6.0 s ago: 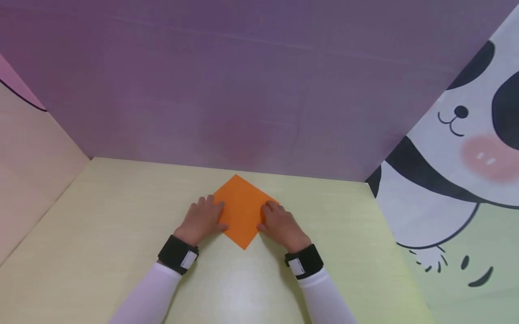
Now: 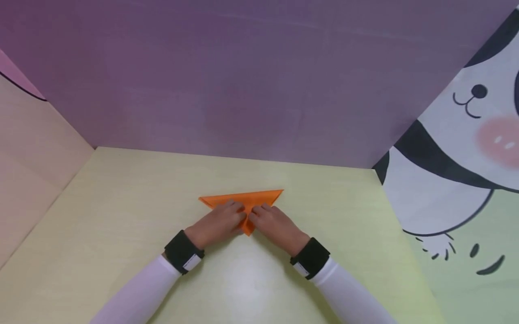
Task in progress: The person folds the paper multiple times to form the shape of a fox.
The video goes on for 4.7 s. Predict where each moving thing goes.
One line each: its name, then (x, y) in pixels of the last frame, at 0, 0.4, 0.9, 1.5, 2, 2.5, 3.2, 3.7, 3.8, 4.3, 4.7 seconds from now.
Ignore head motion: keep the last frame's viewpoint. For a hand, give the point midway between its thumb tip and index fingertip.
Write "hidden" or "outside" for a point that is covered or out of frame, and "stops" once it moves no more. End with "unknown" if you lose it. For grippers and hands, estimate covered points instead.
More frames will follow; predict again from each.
left hand: (244, 227) (245, 226) (246, 225) (246, 224) (246, 225) (247, 220) (248, 219) (249, 210) stops
right hand: (256, 219) (256, 222) (255, 225) (255, 226) (255, 226) (254, 226) (254, 202) stops

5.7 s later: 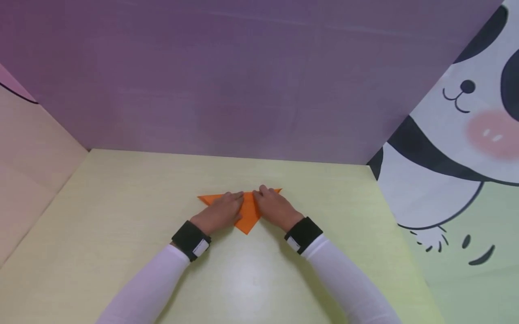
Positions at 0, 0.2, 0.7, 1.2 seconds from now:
right hand: (258, 198) (262, 197) (271, 196) (282, 194)

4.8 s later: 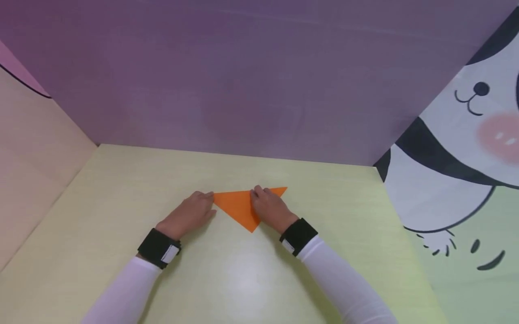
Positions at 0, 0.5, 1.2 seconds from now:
left hand: (216, 205) (211, 205) (234, 196)

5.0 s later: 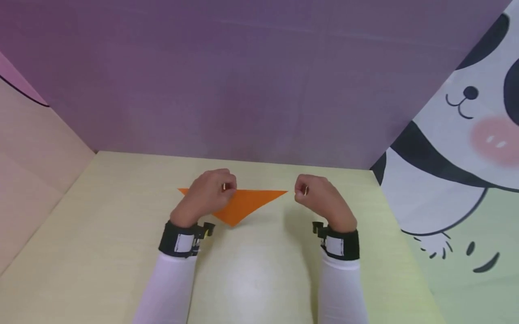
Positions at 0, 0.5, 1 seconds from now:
right hand: (300, 195) (257, 188) (254, 192)

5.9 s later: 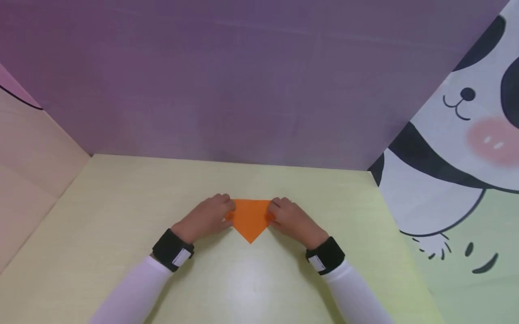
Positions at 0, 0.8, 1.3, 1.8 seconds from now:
left hand: (233, 216) (242, 223) (241, 224) (239, 219)
right hand: (271, 217) (261, 222) (262, 219) (266, 221)

